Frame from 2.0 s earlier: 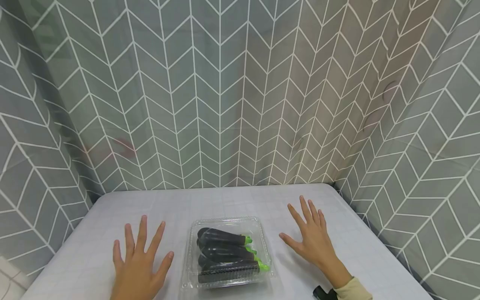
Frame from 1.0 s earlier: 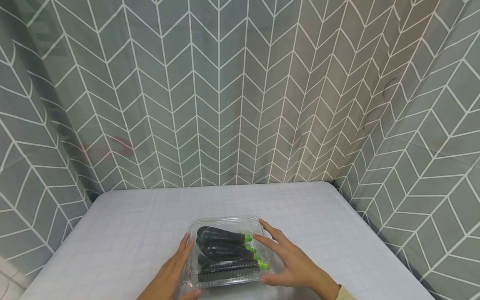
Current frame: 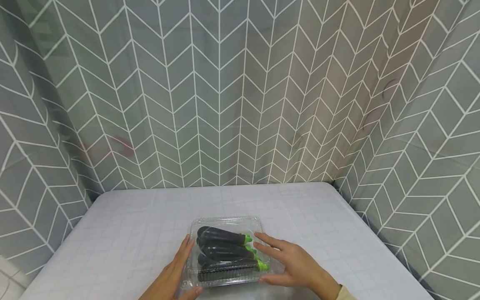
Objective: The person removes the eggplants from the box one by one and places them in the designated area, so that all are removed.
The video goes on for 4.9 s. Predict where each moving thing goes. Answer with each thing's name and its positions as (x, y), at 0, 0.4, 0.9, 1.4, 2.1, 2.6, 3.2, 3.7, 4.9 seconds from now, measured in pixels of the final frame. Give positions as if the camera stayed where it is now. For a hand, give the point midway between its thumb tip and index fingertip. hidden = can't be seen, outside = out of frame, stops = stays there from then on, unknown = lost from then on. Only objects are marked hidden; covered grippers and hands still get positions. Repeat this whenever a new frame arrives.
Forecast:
clear plastic box lid: (227, 247) (227, 246) (227, 246) (227, 246) (227, 244) (227, 243) (227, 241) (227, 241) (226, 230)
left hand: (196, 265) (196, 264) (197, 264) (197, 264) (198, 262) (191, 263) (187, 264) (186, 264) (191, 263)
right hand: (255, 264) (254, 265) (255, 267) (258, 263) (260, 266) (258, 266) (261, 265) (260, 265) (255, 243)

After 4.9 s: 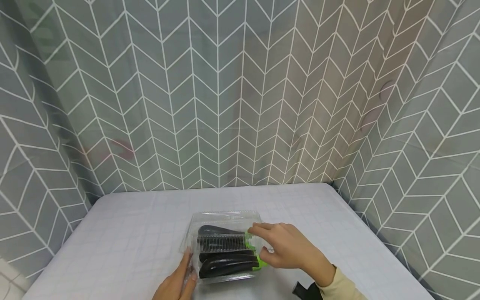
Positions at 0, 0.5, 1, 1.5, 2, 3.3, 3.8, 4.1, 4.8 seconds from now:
clear plastic box lid: (226, 231) (226, 224) (226, 221) (226, 216) (226, 211) (227, 202) (227, 199) stops
right hand: (255, 243) (254, 233) (255, 225) (259, 215) (259, 210) (258, 203) (256, 198) (257, 198) (255, 203)

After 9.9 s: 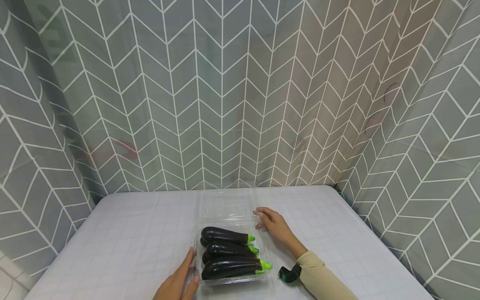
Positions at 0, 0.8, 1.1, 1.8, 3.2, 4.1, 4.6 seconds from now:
right hand: (256, 213) (256, 216) (256, 216) (257, 215) (232, 238) (228, 253) (230, 254)

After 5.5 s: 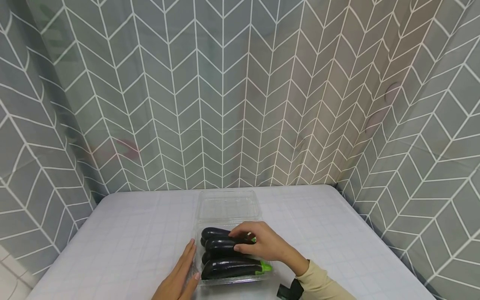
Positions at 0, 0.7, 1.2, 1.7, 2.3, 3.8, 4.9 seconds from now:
small dark purple eggplant: (229, 244) (231, 241) (235, 235) (239, 228) (248, 220) (265, 201) (273, 196)
right hand: (230, 245) (232, 242) (235, 237) (241, 229) (250, 221) (267, 203) (276, 196)

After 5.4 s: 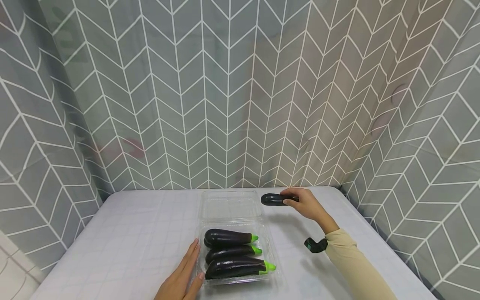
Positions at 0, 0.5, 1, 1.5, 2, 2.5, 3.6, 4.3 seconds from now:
right hand: (282, 198) (283, 200) (283, 203) (283, 206) stops

